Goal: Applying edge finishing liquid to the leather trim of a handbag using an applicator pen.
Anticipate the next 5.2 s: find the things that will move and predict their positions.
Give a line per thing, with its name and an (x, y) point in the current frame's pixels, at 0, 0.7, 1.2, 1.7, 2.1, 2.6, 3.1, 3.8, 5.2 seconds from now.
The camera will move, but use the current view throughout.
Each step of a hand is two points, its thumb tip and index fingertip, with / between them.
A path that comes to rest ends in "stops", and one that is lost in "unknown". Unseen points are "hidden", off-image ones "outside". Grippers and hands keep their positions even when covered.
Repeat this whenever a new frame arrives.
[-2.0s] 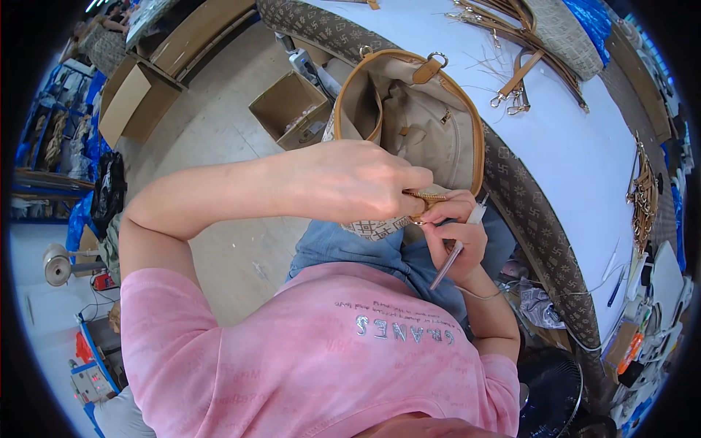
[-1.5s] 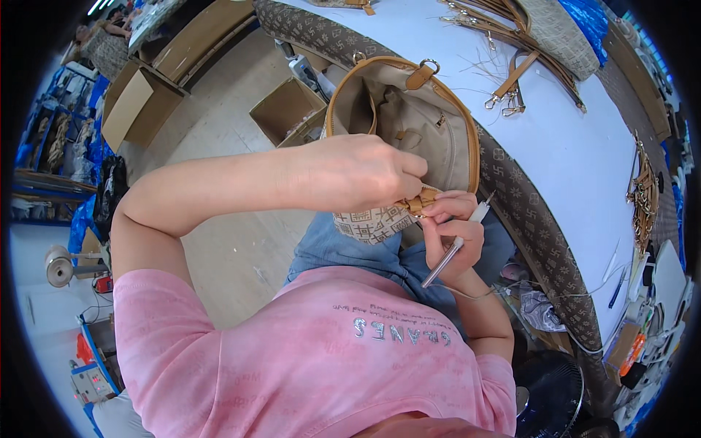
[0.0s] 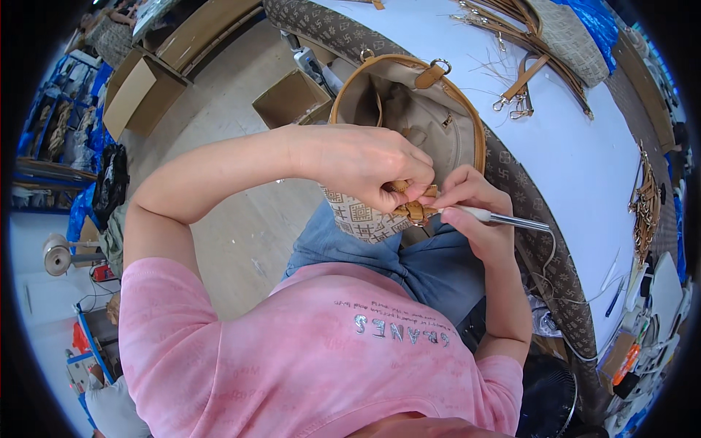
beige patterned handbag with tan trim: (405, 142) (406, 143) (404, 144) (406, 144) (405, 151) (402, 146) (400, 143) (464, 225) (454, 222)
white and silver corded applicator pen: (495, 218) (483, 224) (480, 225) (480, 228) (505, 205) (501, 195) (560, 184) (542, 219) hidden
right hand: (448, 206)/(440, 201) (428, 217)/(439, 211) (428, 218)/(439, 212) (428, 220)/(436, 215) (481, 194)/(485, 198) (510, 189)/(506, 187) (568, 189)/(566, 182) (521, 199)/(519, 203) unknown

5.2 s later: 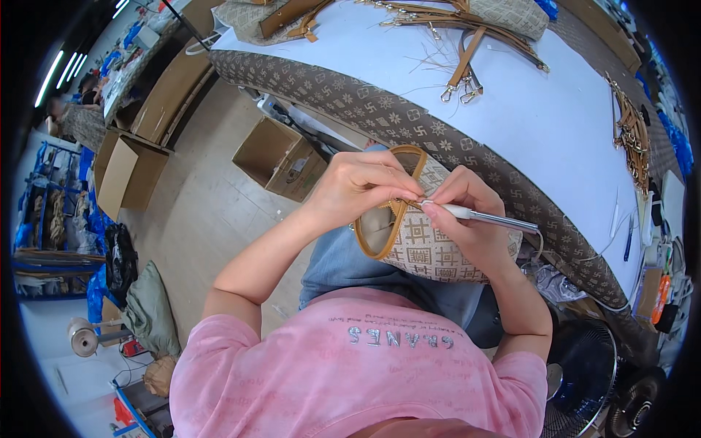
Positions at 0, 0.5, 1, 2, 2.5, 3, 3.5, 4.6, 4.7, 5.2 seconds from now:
beige patterned handbag with tan trim: (429, 224) (431, 224) (429, 220) (368, 270) (419, 227) (424, 228) (423, 232) (350, 167) (354, 160) (356, 164)
white and silver corded applicator pen: hidden hidden (509, 195) (502, 189) (498, 186) (481, 192) (478, 204) (421, 219) stops
left hand: (404, 195)/(414, 189) (403, 196)/(413, 191) (378, 188)/(385, 152) (446, 211)/(435, 230) (411, 145)/(425, 165) (394, 222)/(402, 184) (382, 205)/(389, 183) (359, 239)/(368, 232) (361, 241)/(368, 236) (366, 243)/(364, 243)

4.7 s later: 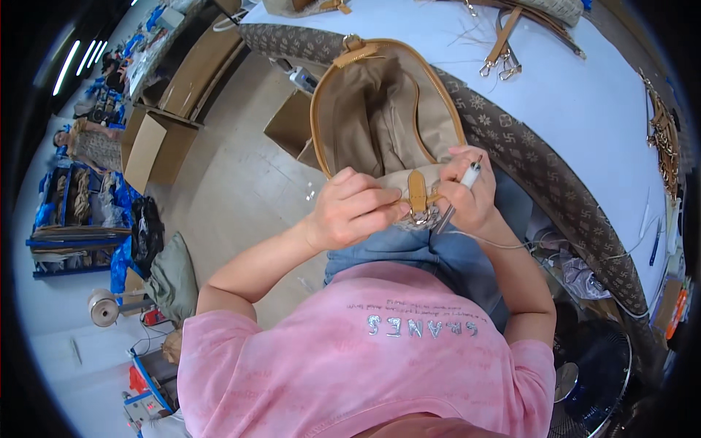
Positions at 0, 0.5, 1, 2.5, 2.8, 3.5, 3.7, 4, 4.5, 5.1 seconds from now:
left hand: (393, 214)/(401, 209) (398, 217)/(396, 216) (398, 219)/(394, 216) (411, 197)/(411, 191) (407, 201)/(410, 195) (402, 198)/(408, 191) (405, 198)/(410, 189) (410, 202)/(415, 192) (405, 204)/(410, 194) (412, 206)/(409, 196)

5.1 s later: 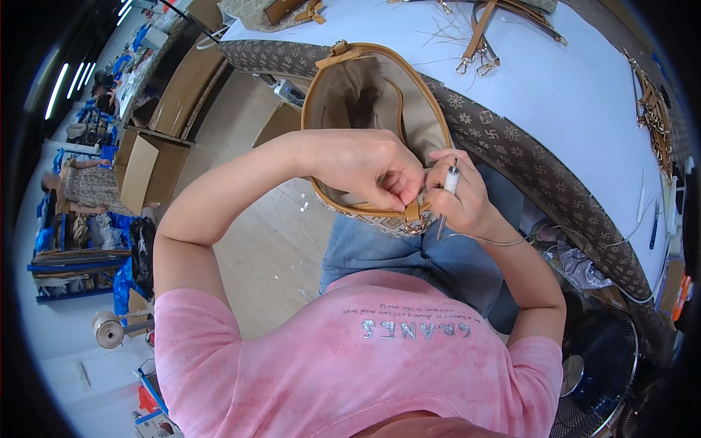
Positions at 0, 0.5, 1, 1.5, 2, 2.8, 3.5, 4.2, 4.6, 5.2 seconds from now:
beige patterned handbag with tan trim: (377, 134) (374, 139) (387, 134) (389, 136) (391, 136) (392, 135) (391, 136) (434, 151) (451, 209) (439, 189)
white and silver corded applicator pen: (448, 196) (450, 201) (467, 203) (513, 198) (499, 219) (492, 229) (490, 234) (639, 137) (535, 161) (499, 166)
left hand: (396, 210)/(393, 200) (387, 189)/(385, 181) (406, 208)/(416, 202) (409, 208)/(417, 205) (415, 212)/(417, 202) (414, 211)/(416, 202) unknown
right hand: (425, 192)/(434, 193) (427, 194)/(434, 196) (436, 199)/(448, 193) (481, 191)/(457, 199) (445, 215)/(456, 211) (438, 218)/(453, 211) (436, 222)/(450, 213) (640, 133)/(635, 128) (517, 149)/(517, 148) (447, 161)/(458, 162)

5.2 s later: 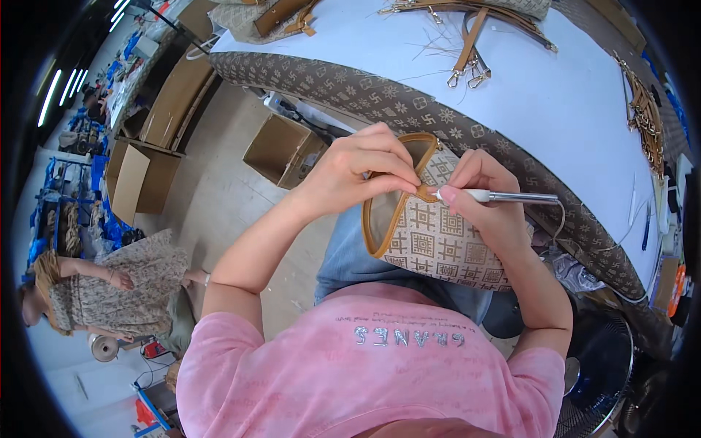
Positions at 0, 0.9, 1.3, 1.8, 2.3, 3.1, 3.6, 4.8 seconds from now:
white and silver corded applicator pen: (498, 197) (486, 207) (487, 213) (511, 186) (498, 203) (481, 216) (497, 198) (478, 216)
left hand: (410, 192)/(414, 180) (418, 192)/(423, 182) (422, 199)/(427, 189) (416, 206)/(424, 184) (399, 203)/(405, 196) (409, 198)/(413, 190) (405, 201)/(405, 191) (400, 205)/(402, 195)
right hand: (446, 192)/(457, 193) (436, 205)/(445, 197) (438, 210)/(446, 201) (475, 178)/(480, 180) (443, 201)/(455, 200) (431, 213)/(439, 207) (450, 192)/(460, 192) (429, 219)/(438, 211)

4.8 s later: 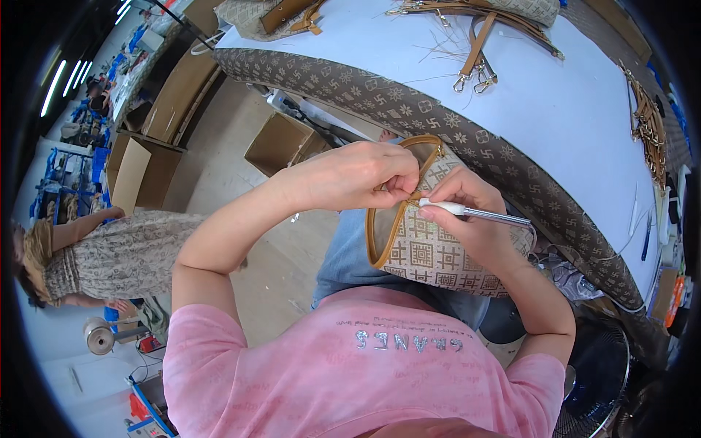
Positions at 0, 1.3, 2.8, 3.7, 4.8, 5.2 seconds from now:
beige patterned handbag with tan trim: (440, 227) (441, 226) (368, 215) outside outside outside
white and silver corded applicator pen: (475, 211) (498, 207) (635, 296) (653, 248) (646, 258) (642, 262)
beige patterned handbag with tan trim: (526, 9) (526, 9) (526, 9) (526, 9) outside hidden
left hand: (397, 198)/(399, 188) (380, 149)/(388, 128) (326, 160)/(308, 164) unknown
right hand: (426, 214)/(435, 206) (445, 200)/(456, 194) (657, 290)/(654, 253) (668, 231)/(660, 202) (663, 239)/(656, 211) (665, 245)/(660, 215)

